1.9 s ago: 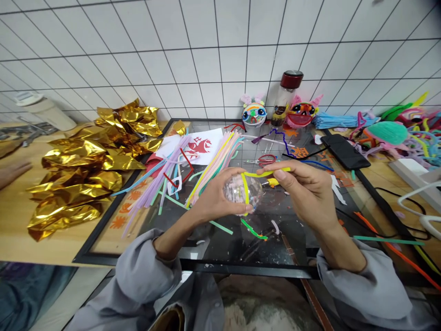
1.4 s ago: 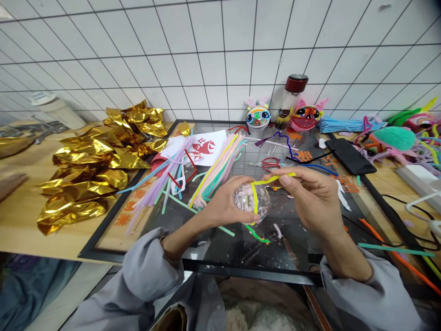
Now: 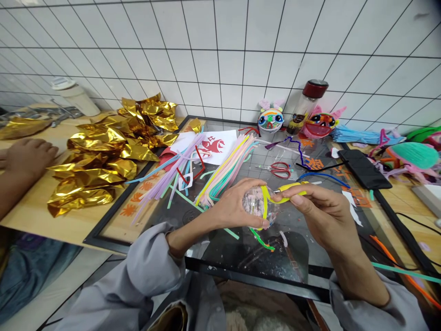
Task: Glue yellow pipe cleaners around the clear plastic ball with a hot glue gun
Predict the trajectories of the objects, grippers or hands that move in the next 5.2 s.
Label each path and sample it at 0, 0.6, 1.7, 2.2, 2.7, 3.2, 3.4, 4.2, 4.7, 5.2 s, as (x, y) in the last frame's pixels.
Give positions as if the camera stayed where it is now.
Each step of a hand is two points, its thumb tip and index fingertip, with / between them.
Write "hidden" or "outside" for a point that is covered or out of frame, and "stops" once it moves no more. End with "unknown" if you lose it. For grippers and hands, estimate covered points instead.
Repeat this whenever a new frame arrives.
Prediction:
right hand: (289, 198)/(283, 196) (289, 201)/(280, 198) (286, 203)/(277, 202) (290, 203)/(281, 201) (285, 206)/(275, 205) (283, 206)/(273, 208) (284, 207)/(273, 208) (283, 210)/(275, 213) stops

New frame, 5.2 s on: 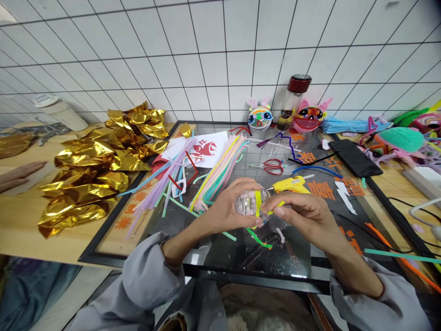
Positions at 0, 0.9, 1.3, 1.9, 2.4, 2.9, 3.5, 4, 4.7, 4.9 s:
yellow pipe cleaner: (258, 200) (257, 199) (251, 192) (250, 188) (250, 190) (248, 187) (256, 196) (262, 213) (268, 208) (271, 212)
left hand: (262, 225)/(263, 191) (259, 220)/(259, 191) (256, 208)/(252, 183) (255, 205)/(251, 184) (256, 207)/(252, 185) (254, 203)/(251, 182) (259, 216)/(257, 187) (260, 223)/(265, 212) (263, 225)/(267, 219) (264, 228)/(272, 227)
right hand: (272, 209)/(265, 213) (268, 216)/(263, 214) (271, 210)/(269, 196) (276, 198)/(281, 181) (278, 196)/(283, 189) (284, 190)/(285, 188) (268, 208)/(272, 184) (289, 193)/(286, 185) (284, 203)/(267, 201) (286, 202)/(268, 198)

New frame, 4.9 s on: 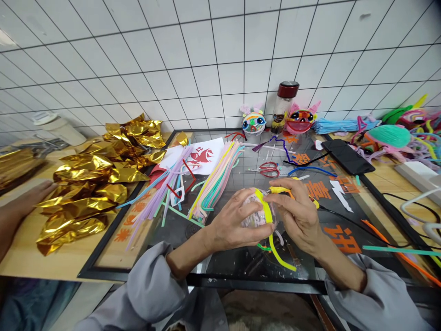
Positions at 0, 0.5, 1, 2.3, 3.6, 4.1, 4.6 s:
clear plastic ball: (257, 211) (258, 215) (253, 209) (259, 221) (259, 226) (261, 229) (262, 231)
yellow pipe cleaner: (268, 214) (265, 219) (255, 211) (261, 206) (258, 207) (262, 212) (264, 213)
left hand: (262, 231)/(270, 229) (264, 236)/(267, 222) (261, 228)/(255, 195) (268, 232)/(264, 201) (266, 229)/(262, 203) (268, 235)/(265, 203) (269, 240)/(268, 207)
right hand: (281, 203)/(263, 201) (277, 194)/(275, 191) (278, 190)/(278, 195) (267, 211)/(261, 209) (270, 203)/(266, 185) (269, 212)/(259, 208) (273, 205)/(267, 210)

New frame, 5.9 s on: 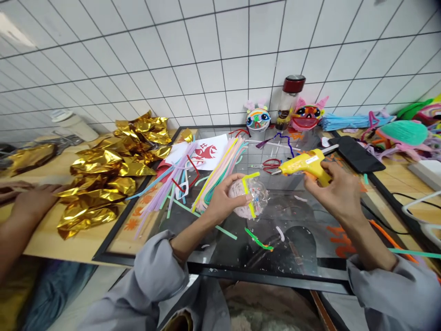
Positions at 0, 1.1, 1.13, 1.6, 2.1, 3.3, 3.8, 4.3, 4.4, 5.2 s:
clear plastic ball: (249, 198) (252, 202) (252, 202) (254, 205) stops
yellow pipe cleaner: (246, 184) (251, 188) (251, 188) (252, 190) stops
yellow hot glue gun: (306, 165) (296, 173) stops
left hand: (253, 198)/(246, 179) (257, 204)/(252, 183) (257, 204)/(252, 183) (258, 206)/(255, 185) (258, 208)/(255, 185) (258, 208)/(256, 186) stops
right hand: (304, 177)/(311, 168) (294, 184)/(302, 180) (294, 184)/(302, 180) (294, 185)/(303, 181) (296, 184)/(302, 180) (297, 186)/(304, 182) (298, 185)/(305, 180) (299, 184)/(304, 180) (298, 184)/(304, 180) (300, 186)/(305, 183)

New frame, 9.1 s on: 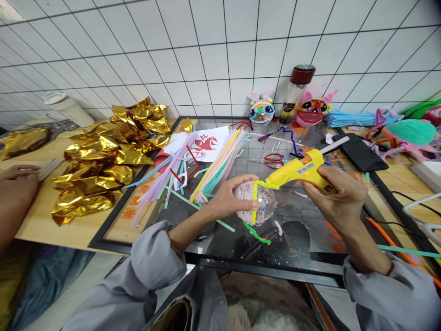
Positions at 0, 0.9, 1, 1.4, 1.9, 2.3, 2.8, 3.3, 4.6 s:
yellow hot glue gun: (302, 170) (297, 181) (296, 182) (292, 183) stops
right hand: (304, 180)/(309, 176) (295, 187)/(303, 187) (294, 187)/(302, 188) (298, 176)/(294, 171) (274, 190)/(266, 187) (277, 194)/(271, 191) (276, 200)/(267, 199) (276, 204)/(269, 204) (273, 208)/(262, 206)

